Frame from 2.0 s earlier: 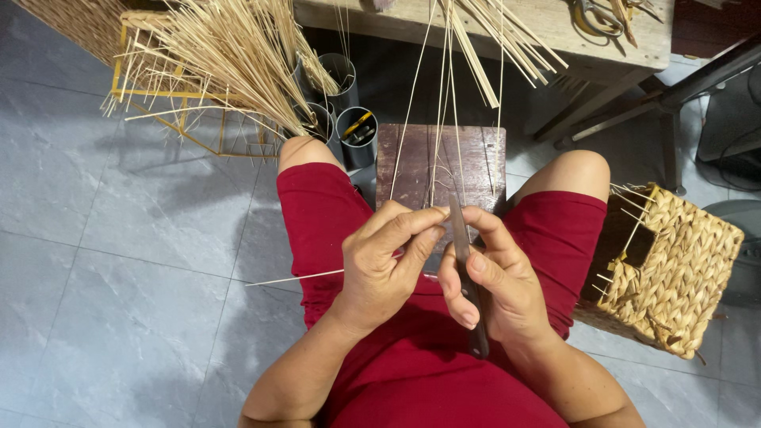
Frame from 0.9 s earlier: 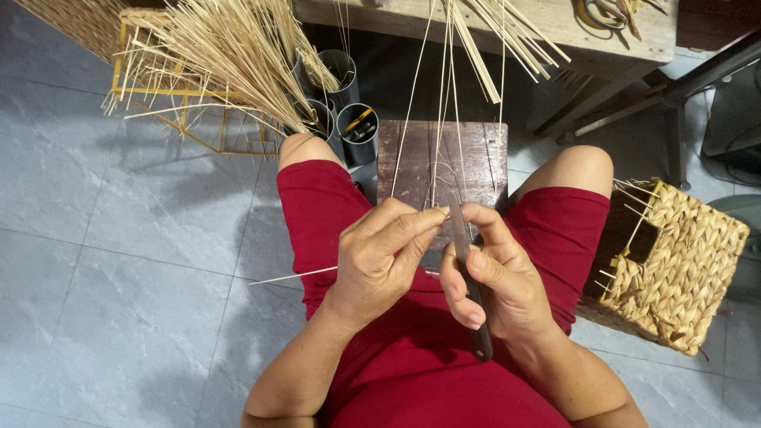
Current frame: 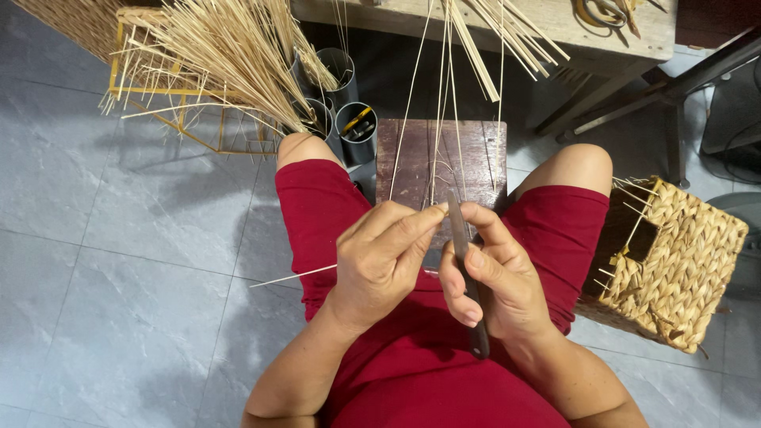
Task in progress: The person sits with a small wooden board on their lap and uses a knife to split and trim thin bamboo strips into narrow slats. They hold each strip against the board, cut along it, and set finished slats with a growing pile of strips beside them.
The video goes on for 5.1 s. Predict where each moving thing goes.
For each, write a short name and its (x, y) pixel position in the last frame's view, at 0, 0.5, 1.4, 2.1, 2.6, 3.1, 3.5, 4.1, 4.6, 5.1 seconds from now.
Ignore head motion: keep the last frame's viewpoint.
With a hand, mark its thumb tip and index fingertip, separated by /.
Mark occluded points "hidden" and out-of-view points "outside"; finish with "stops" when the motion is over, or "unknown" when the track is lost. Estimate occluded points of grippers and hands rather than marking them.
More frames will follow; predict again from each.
black-handled knife: (466, 276) (469, 279) (464, 275) (459, 267) (461, 262) (452, 256) (447, 255) (445, 252) (429, 269) (445, 251)
thin bamboo strip: (335, 265) (329, 271) (326, 269) (329, 270) (353, 262) (376, 246) (410, 222) (427, 209) (445, 169) (445, 172)
left hand: (436, 224)/(442, 206) (433, 229)/(438, 213) (432, 227)/(434, 210) (437, 227)/(433, 217) (430, 226)/(429, 218) (426, 221)/(426, 218) (421, 220)/(420, 215) (414, 212)/(407, 180) (452, 169)/(442, 163) (429, 189)/(422, 184)
right hand: (477, 252)/(459, 209) (477, 255)/(459, 214) (470, 246)/(452, 210) (468, 241)/(448, 209) (468, 235)/(454, 211) (460, 230)/(446, 210) (454, 227)/(441, 208) (446, 226)/(429, 207) (417, 233)/(404, 221) (436, 213)/(423, 199)

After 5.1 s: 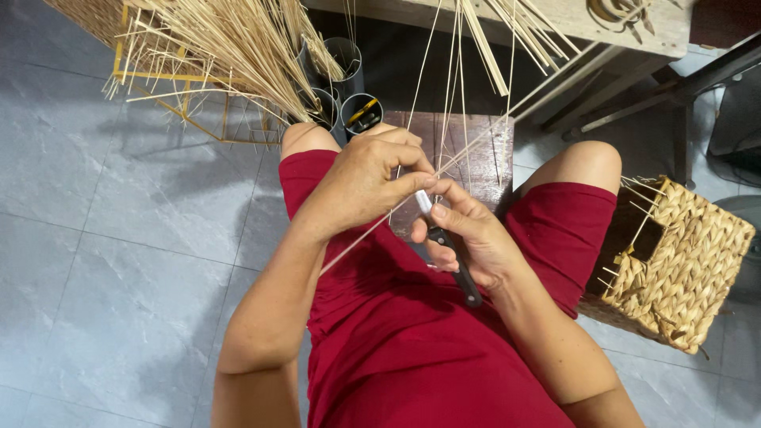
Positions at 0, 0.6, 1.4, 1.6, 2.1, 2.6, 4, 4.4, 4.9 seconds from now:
black-handled knife: (447, 245) (429, 247) (423, 247) (435, 241) (426, 243) (435, 262) (541, 146) (513, 176) (496, 186)
thin bamboo strip: (449, 165) (448, 159) (429, 138) (433, 149) (428, 143) (396, 111) (543, 95) (451, 53) (387, 76)
left hand: (432, 182)/(426, 177) (431, 175)/(433, 150) (427, 143)/(430, 132) (414, 181)/(415, 171) (419, 165)/(421, 160) (402, 94)/(407, 85) (468, 129)/(466, 121) (474, 115)/(480, 110) (400, 80)/(404, 72)
right hand: (439, 207)/(427, 192) (416, 216)/(404, 206) (408, 216)/(397, 208) (418, 207)/(411, 199) (410, 213)/(400, 205) (412, 224)/(397, 220) (529, 125)/(524, 127) (484, 145)/(478, 144) (489, 155)/(479, 128)

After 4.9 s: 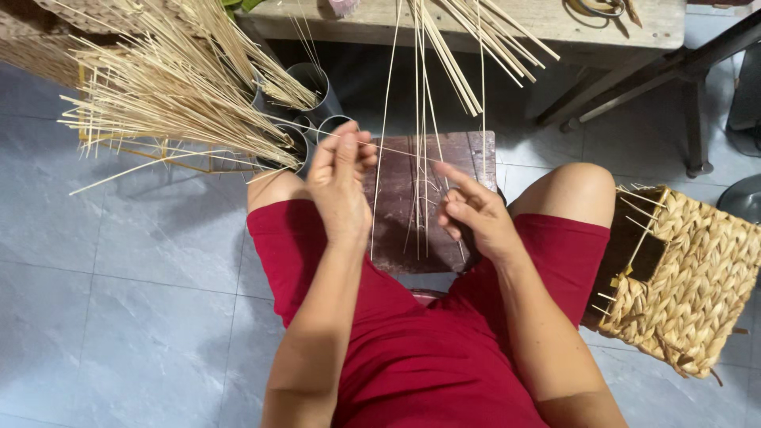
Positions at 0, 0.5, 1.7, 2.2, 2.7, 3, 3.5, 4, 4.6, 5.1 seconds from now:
black-handled knife: (466, 233) hidden (513, 175) (502, 172) (508, 171) (507, 174) hidden hidden hidden hidden
thin bamboo strip: (333, 134) (338, 153) (339, 97) hidden hidden hidden hidden hidden hidden hidden
thin bamboo strip: (435, 133) (435, 133) (435, 133) (435, 133) (435, 133) (435, 133) (435, 133) (440, 119) (424, 126) (415, 138)
thin bamboo strip: (483, 83) (483, 83) (483, 83) (483, 83) (483, 83) (483, 83) (483, 83) (483, 83) (483, 83) (449, 75)
left hand: (347, 137)/(352, 126) (371, 157)/(389, 154) (354, 97)/(365, 92) (294, 74)/(309, 65) (293, 91)/(322, 87) (404, 148)/(405, 150) (429, 165)/(412, 160) (413, 164)/(408, 166) (430, 155)/(433, 148) (417, 177)/(421, 172)
right hand: (454, 202)/(444, 169) (461, 180)/(457, 153) (523, 147)/(521, 127) (509, 143)/(508, 125) (516, 143)/(515, 125) (519, 146)/(516, 134) (457, 168)/(455, 165) (443, 170)/(445, 172) (442, 171)/(444, 163) (472, 157)/(472, 161)

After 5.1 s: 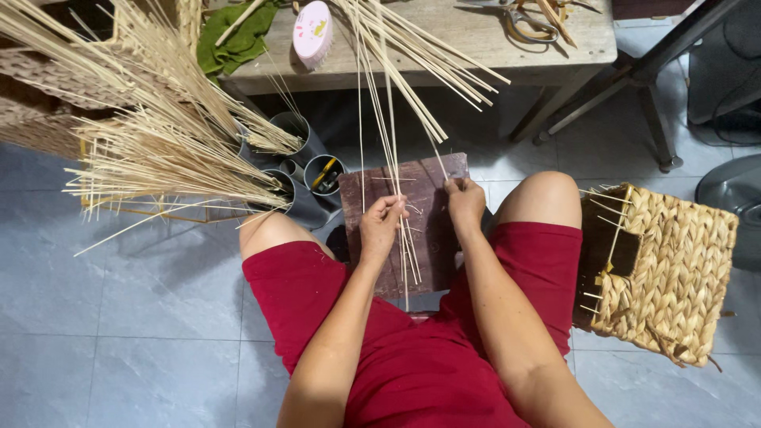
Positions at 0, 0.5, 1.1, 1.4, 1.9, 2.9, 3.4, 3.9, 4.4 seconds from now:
black-handled knife: hidden (460, 228) (455, 235) (452, 240) (478, 258) (467, 312) (455, 317) (436, 333) (423, 348)
thin bamboo strip: (395, 166) (384, 172) (376, 189) (403, 215) (382, 265) (355, 328) (365, 307) (312, 347) (314, 359)
thin bamboo strip: (419, 107) (441, 108) (420, 139) stops
left hand: (401, 202)/(404, 197) (395, 204)/(399, 200) (376, 210)/(383, 204) (379, 261)/(388, 251) (302, 315)/(314, 302) (351, 328)/(358, 321) (353, 319)/(355, 309) (368, 320)/(365, 302) (371, 313)/(368, 299)
right hand: (449, 177)/(451, 181) (454, 182)/(455, 181) (439, 191)/(435, 182) (442, 207)/(433, 178) (468, 226)/(458, 212) (464, 275)/(450, 237) (443, 283)/(431, 245) (421, 300)/(402, 268) (419, 325)/(398, 278)

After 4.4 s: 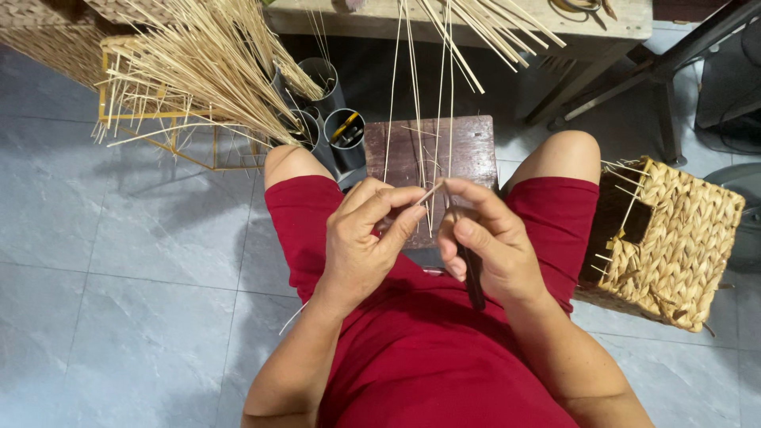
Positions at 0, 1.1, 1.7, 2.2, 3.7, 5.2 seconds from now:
black-handled knife: (465, 247) (463, 264) (460, 271) (462, 271) (453, 263) (404, 275)
thin bamboo strip: (357, 252) (347, 275) (347, 270) (347, 273) (348, 248) (394, 180)
left hand: (420, 208)/(420, 192) (424, 216)/(427, 191) (422, 216)/(429, 196) (426, 219)/(430, 200) (413, 220)/(416, 200) (439, 115)/(432, 108)
right hand: (465, 224)/(447, 182) (470, 229)/(449, 189) (467, 236)/(447, 199) (465, 234)/(446, 201) (454, 219)/(439, 194) (378, 239)/(369, 232)

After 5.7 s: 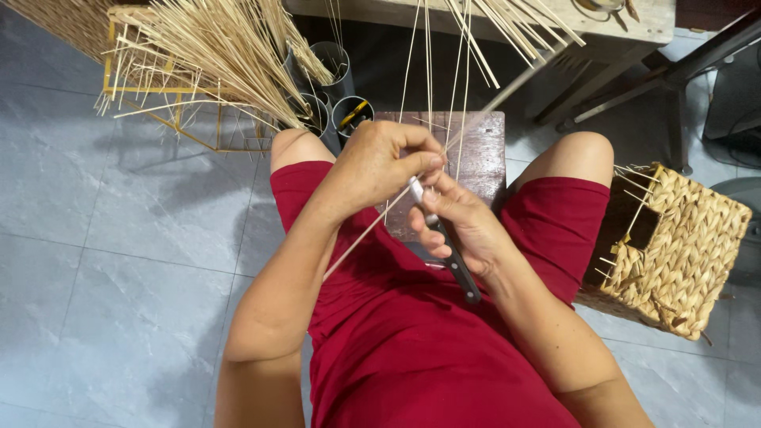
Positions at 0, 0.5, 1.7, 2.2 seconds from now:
black-handled knife: (444, 239) (440, 234) (460, 223) (483, 207)
thin bamboo strip: (434, 160) (428, 159) (387, 81) (359, 101)
left hand: (437, 157)/(440, 154) (433, 154)/(434, 145) (393, 114)/(397, 110) (393, 148)/(395, 150)
right hand: (423, 197)/(415, 188) (424, 193)/(417, 187) (451, 185)/(430, 188) (481, 172)/(461, 172)

